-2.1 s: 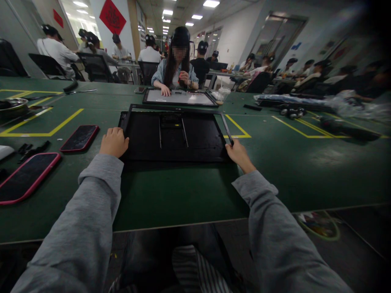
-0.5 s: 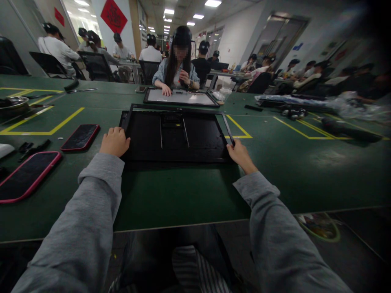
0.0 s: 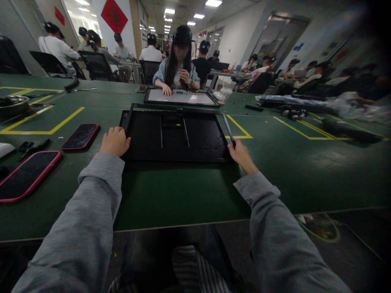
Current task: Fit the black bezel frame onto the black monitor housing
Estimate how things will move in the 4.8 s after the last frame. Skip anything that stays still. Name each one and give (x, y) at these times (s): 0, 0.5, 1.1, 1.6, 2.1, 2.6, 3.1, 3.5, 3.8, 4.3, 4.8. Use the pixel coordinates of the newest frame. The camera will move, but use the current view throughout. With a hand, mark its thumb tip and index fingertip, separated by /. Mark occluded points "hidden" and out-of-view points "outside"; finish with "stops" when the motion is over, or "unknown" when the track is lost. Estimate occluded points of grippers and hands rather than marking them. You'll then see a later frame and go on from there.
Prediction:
black bezel frame: (178, 131) (178, 131) (177, 130) (179, 130) (184, 99) (185, 93) (184, 95) (184, 96) (184, 97) (184, 103) (180, 122)
left hand: (129, 138)/(125, 131) (129, 138)/(125, 131) (129, 138)/(125, 131) (127, 136)/(127, 131) (116, 119)/(108, 106) (109, 119)/(100, 105) (110, 118)/(101, 106) (111, 118)/(102, 106) (111, 118)/(102, 106) (115, 120)/(110, 109) (123, 128)/(121, 121)
right hand: (229, 146)/(232, 141) (230, 145)/(231, 141) (232, 144)/(230, 141) (234, 139)/(232, 140) (252, 131)/(253, 124) (260, 131)/(263, 121) (256, 131)/(259, 122) (256, 131)/(258, 122) (256, 131)/(257, 122) (253, 131)/(252, 124) (239, 134)/(237, 133)

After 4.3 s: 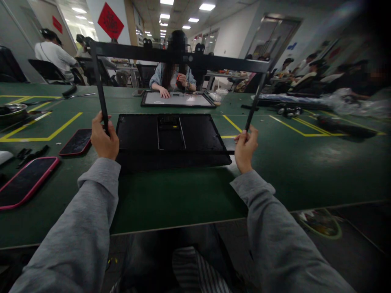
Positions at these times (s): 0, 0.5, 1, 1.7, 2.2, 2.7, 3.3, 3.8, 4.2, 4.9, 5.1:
black bezel frame: (178, 106) (176, 124) (176, 127) (175, 130) stops
left hand: (112, 125)/(106, 114) (120, 132)/(118, 125) (122, 134)/(118, 128) (122, 135)/(119, 129) stops
right hand: (246, 130)/(245, 124) (233, 134)/(232, 133) (232, 135)/(231, 134) (229, 138)/(228, 137) (227, 143)/(228, 140) stops

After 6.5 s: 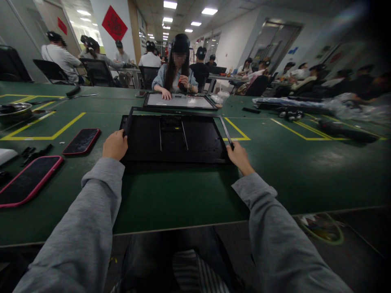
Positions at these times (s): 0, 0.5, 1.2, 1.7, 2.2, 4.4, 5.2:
black bezel frame: (177, 134) (177, 134) (182, 101) (177, 127) (175, 134) (188, 138) (202, 140)
black monitor housing: (173, 140) (173, 140) (173, 140) (173, 140) (173, 140) (192, 141) (203, 141)
left hand: (126, 137)/(125, 130) (126, 137)/(124, 130) (112, 126)/(103, 110) (122, 132)/(120, 124) (123, 136)/(122, 130) (142, 140)/(142, 135) (151, 142)/(150, 132)
right hand: (228, 147)/(231, 143) (230, 146)/(231, 142) (252, 136)/(258, 125) (232, 142)/(233, 136) (228, 146)/(228, 142) (228, 142)/(228, 136) (153, 154)/(159, 143)

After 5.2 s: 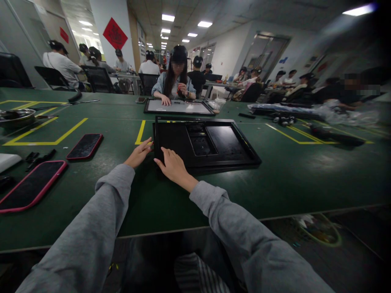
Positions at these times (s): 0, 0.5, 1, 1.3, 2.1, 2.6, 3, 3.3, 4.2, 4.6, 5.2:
black bezel frame: (202, 144) (201, 143) (202, 143) (200, 144) (201, 144) (202, 145) (212, 139) (217, 137) (200, 143) (199, 143) (183, 142)
black monitor housing: (202, 145) (202, 144) (202, 144) (201, 144) (202, 145) (203, 146) (212, 140) (217, 138) (201, 144) (199, 144) (183, 144)
left hand: (153, 147)/(151, 137) (153, 148)/(152, 138) (153, 148)/(153, 138) (155, 148)/(153, 139) (156, 149)/(155, 142) (153, 147)/(153, 140) (151, 147)/(153, 140) (152, 147)/(154, 142) (161, 150)/(156, 143) (157, 148)/(151, 139) unknown
right hand: (155, 158)/(160, 147) (151, 165)/(152, 157) (152, 164)/(153, 160) (153, 170)/(154, 167) (153, 171)/(153, 167) (154, 168)/(153, 162) (173, 159)/(170, 158) (181, 155)/(178, 153) (156, 169)/(155, 165) (149, 168)/(151, 159) (190, 149)/(191, 142)

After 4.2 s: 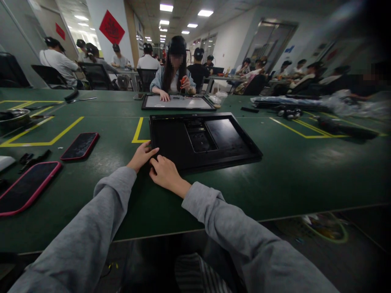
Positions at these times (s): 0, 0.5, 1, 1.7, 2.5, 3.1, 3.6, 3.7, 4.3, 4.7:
black bezel frame: (200, 140) (198, 140) (181, 140) (181, 140) (172, 139) stops
black monitor housing: (200, 142) (198, 142) (181, 142) (181, 141) (172, 141) stops
right hand: (153, 168)/(152, 165) (145, 168)/(148, 158) (189, 147)/(190, 140) (219, 144)/(222, 137) (225, 147)/(225, 141) stops

